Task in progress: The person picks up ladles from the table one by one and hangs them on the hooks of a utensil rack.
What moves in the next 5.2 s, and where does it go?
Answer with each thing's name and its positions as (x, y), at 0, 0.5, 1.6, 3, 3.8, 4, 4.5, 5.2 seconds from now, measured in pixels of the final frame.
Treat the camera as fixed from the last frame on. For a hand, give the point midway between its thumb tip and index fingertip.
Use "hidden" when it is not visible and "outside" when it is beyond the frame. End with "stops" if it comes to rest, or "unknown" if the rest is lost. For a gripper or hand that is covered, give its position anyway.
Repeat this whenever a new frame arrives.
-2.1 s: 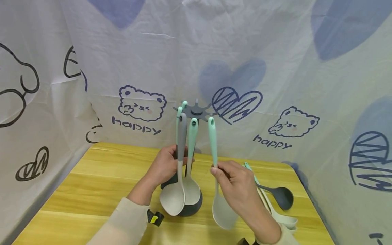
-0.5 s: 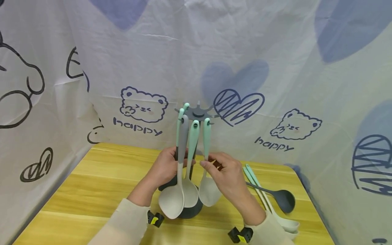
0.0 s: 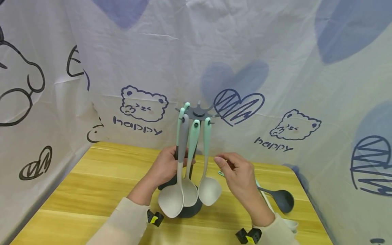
dark ladle with mint handle: (261, 189) (261, 189) (261, 189) (255, 187) (256, 182) (255, 175) (252, 164) (235, 157)
right hand: (213, 157) (222, 157) (246, 168) (244, 182) (243, 173) (243, 166) (239, 157) (226, 152)

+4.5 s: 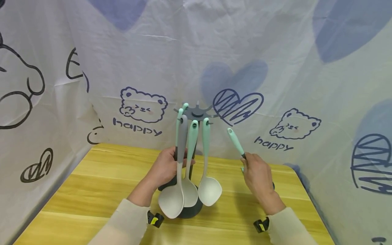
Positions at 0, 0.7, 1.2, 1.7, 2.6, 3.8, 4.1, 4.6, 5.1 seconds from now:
dark ladle with mint handle: (250, 164) (232, 157) (228, 157) (225, 156) (220, 147) (208, 151) (203, 152) (203, 152) (202, 158)
right hand: (238, 157) (225, 152) (220, 153) (218, 153) (212, 147) (205, 149) (210, 148) (214, 150) (216, 151)

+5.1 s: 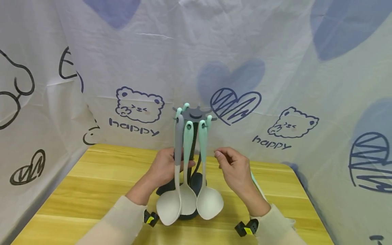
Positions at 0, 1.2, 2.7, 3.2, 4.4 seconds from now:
large white ladle with mint handle: (204, 172) (194, 177) stops
white spoon ladle with mint handle: hidden hidden (261, 200) (261, 200) (256, 193)
left hand: (190, 162) (184, 153) (193, 155) stops
right hand: (213, 151) (215, 154) (238, 155) (247, 158) (249, 182)

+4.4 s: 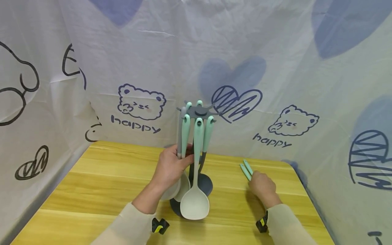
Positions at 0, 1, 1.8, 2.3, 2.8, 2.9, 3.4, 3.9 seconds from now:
white spoon ladle with mint handle: (256, 190) (256, 190) (251, 192) (246, 189) (241, 186) (241, 184) (234, 178) (234, 170)
right hand: (250, 179) (250, 179) (244, 182) (237, 178) (233, 171) (232, 169) (227, 162) (227, 157)

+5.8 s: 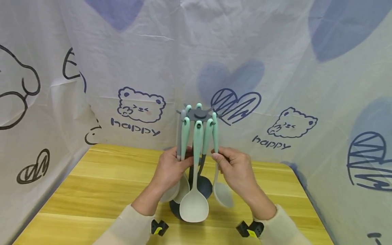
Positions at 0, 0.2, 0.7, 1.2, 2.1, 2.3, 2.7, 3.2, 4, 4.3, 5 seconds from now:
small white ladle with mint handle: (247, 167) (247, 167) (247, 167) (247, 167) (247, 167) (247, 167) (247, 167) (247, 167) (259, 191) (258, 191) (256, 193)
right hand: (209, 152) (207, 152) (205, 152) (209, 155) (229, 165) (233, 167) (239, 167) (246, 172) (244, 181) (243, 181) (246, 183)

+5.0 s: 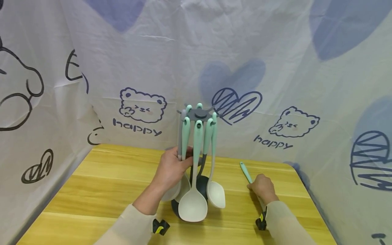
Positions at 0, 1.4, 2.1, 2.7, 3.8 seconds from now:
small white ladle with mint handle: (257, 193) (240, 162) (233, 149) (228, 143) hidden
right hand: (247, 183) (234, 153) (224, 139) (218, 141) unknown

